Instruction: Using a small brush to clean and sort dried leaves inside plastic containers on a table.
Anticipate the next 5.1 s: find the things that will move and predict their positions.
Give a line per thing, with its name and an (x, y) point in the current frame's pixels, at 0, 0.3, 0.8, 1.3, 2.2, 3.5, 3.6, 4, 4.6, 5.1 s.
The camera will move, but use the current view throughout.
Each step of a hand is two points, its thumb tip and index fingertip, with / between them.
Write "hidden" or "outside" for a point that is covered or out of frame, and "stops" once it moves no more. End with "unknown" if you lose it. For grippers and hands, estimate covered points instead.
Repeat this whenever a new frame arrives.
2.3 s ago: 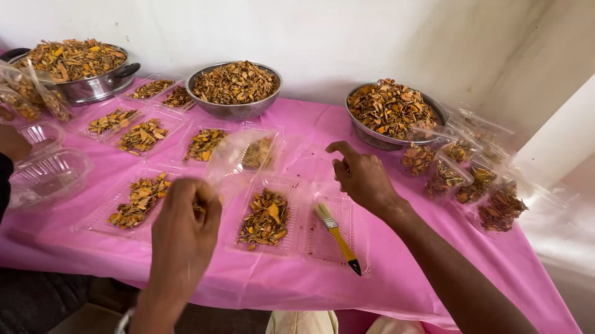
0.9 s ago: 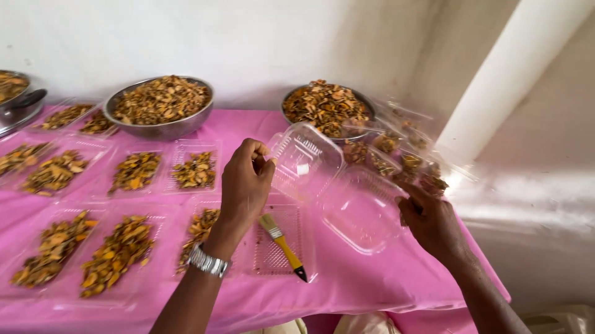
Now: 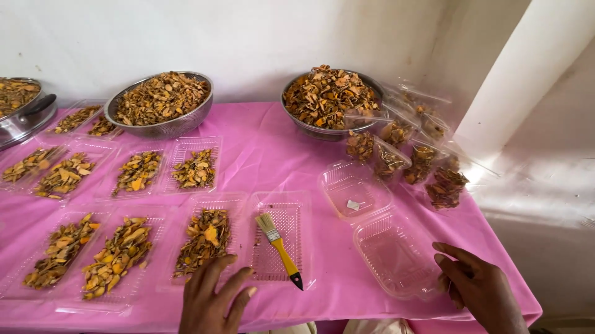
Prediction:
clear deep clamshell container with white label: (377, 223) (374, 225) (382, 229) (389, 234) (402, 261) (402, 259) (403, 254) (380, 230) (336, 197) (402, 248)
left hand: (251, 289)/(249, 270) (262, 292)/(262, 273) (271, 300)/(267, 286) (274, 302)/(271, 287) (270, 301)/(270, 285) (277, 303)/(277, 284) (276, 304)/(274, 288) (262, 319)/(260, 305) (256, 327)/(255, 309) (262, 304)/(262, 287)
right hand: (440, 262)/(433, 248) (442, 267)/(432, 251) (452, 272)/(443, 256) (466, 280)/(454, 264) (491, 310)/(475, 296) (491, 310)/(475, 292) (489, 300)/(473, 285) (454, 256)/(438, 246) (402, 212)/(391, 207) (487, 283)/(467, 269)

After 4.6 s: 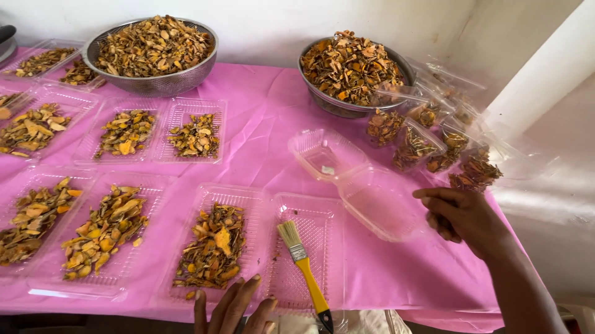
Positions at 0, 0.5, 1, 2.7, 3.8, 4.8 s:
clear deep clamshell container with white label: (355, 181) (419, 237) (443, 266) (443, 270) (379, 231) (385, 232)
clear clamshell tray of dried leaves: (258, 250) (270, 233) (270, 232) (280, 231) (256, 222) (256, 222)
left hand: (272, 318)/(271, 298) (278, 293)/(278, 275) (298, 271)/(293, 261) (220, 191)/(212, 194) (181, 228)/(168, 200) (190, 214)/(171, 201)
right hand: (428, 202)/(414, 196) (505, 280)/(484, 264) (540, 320)/(520, 302) (528, 330)/(515, 309) (440, 302)/(431, 270) (492, 276)/(480, 273)

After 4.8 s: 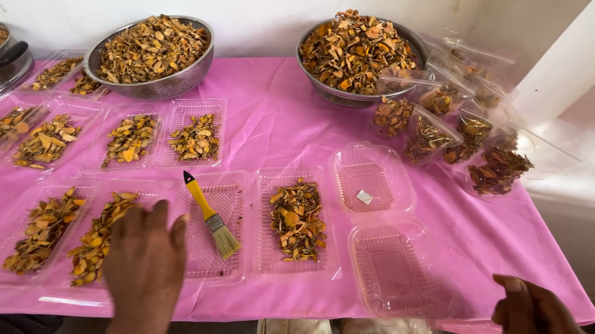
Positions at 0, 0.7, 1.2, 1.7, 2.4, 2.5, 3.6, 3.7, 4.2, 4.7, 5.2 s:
small yellow-handled brush: (210, 213) (260, 174) (368, 158) (354, 183) (338, 202) (347, 198) (355, 187) (353, 194) (418, 136) (363, 182) (368, 177)
dried orange leaf piece: hidden hidden hidden hidden (273, 209) (273, 205) (291, 204) (292, 204) (387, 182) stops
left hand: (185, 221)/(165, 208) (260, 196)/(248, 184) (299, 227)/(285, 208) (277, 225)/(270, 223) (267, 215)/(275, 219) (264, 211)/(267, 206) (269, 219)/(278, 199) (273, 216)/(281, 196) (319, 200)/(319, 183) (287, 203)/(287, 202) (279, 206)/(280, 201)
right hand: (513, 283)/(499, 278) (355, 227)/(345, 193) (365, 142)/(348, 153) (345, 178)/(332, 182) (335, 212)/(315, 198) (340, 203)/(324, 195) (347, 186)/(333, 182) (344, 196)/(328, 192) (412, 132)/(395, 124) (356, 181)/(337, 176) (362, 176)/(344, 172)

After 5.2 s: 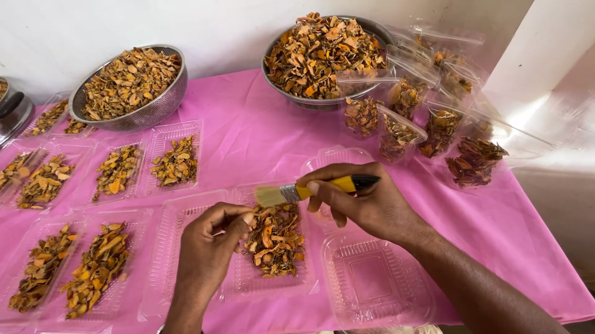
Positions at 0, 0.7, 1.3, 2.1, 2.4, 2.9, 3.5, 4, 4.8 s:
small yellow-handled brush: (316, 188) (353, 147) (302, 210) (313, 194) (365, 136) (345, 158) (308, 199) (362, 140) (311, 201)
dried orange leaf piece: (253, 214) (363, 203) stops
dried orange leaf piece: hidden hidden (260, 226) (260, 216) (317, 188) (342, 212) stops
left hand: (249, 223)/(251, 217) (266, 226)/(272, 210) (252, 229)/(249, 227) (258, 218)/(256, 216) (307, 184)/(307, 183) (262, 220)/(272, 211) (252, 209)/(256, 208) (311, 188)/(317, 191) (260, 228)/(262, 228)
right hand: (312, 188)/(298, 185) (349, 139)/(336, 137) (302, 214)/(284, 206) (314, 196)/(301, 198) (364, 127)/(350, 126) (338, 152)/(327, 149) (307, 200)/(292, 193) (358, 133)/(346, 128) (310, 202)/(297, 197)

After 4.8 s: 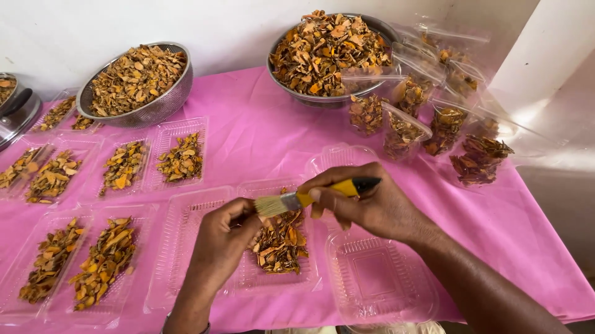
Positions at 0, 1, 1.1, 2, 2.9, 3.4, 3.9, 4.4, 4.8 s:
small yellow-handled brush: (316, 196) (380, 127) (381, 130) (310, 202) (317, 195) (340, 161) (358, 147) (328, 185) (314, 202)
dried orange leaf piece: hidden hidden hidden (257, 214) (266, 204) (278, 203) hidden hidden hidden
left hand: (264, 223)/(266, 223) (333, 186)/(339, 175) (324, 196)/(327, 171) (255, 220)/(260, 210) (264, 219)/(263, 203) (271, 206)/(276, 206) (289, 232)/(278, 230) (269, 238)/(273, 234) (254, 222)/(255, 215)
right hand: (315, 196)/(302, 192) (372, 121)/(365, 113) (374, 122)/(366, 115) (306, 208)/(293, 200) (309, 192)/(299, 191) (336, 163)/(328, 154) (354, 141)/(340, 139) (321, 184)/(310, 184) (309, 203)/(299, 202)

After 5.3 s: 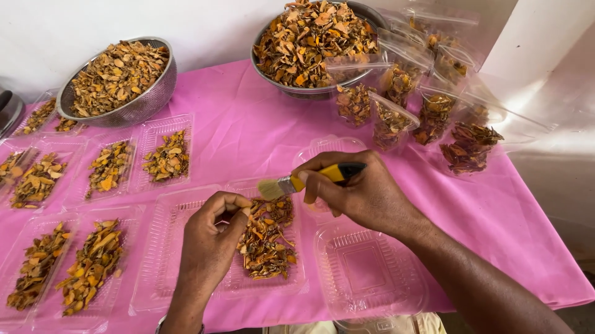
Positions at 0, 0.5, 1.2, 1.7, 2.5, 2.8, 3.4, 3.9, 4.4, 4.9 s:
small yellow-handled brush: (311, 179) (353, 131) (299, 197) (299, 202) (352, 133) (335, 149) (292, 221) (353, 130) (336, 148) (314, 178)
dried orange leaf piece: hidden hidden hidden hidden hidden hidden (245, 233) (311, 183) hidden hidden
left hand: (248, 215)/(251, 208) (293, 208)/(295, 196) (250, 224)/(255, 221) (245, 214)/(251, 212) (282, 246)/(280, 246) (265, 262)/(267, 259) (247, 235)/(255, 229) (313, 189)/(314, 188) (281, 270)/(280, 238) (264, 246)/(265, 232)
right hand: (304, 177)/(295, 178) (349, 122)/(335, 123) (293, 196)/(279, 193) (294, 202)/(281, 201) (346, 125)/(332, 123) (326, 145)/(317, 142) (288, 231)/(272, 220) (350, 122)/(337, 117) (327, 140)/(317, 139) (305, 180)/(298, 178)

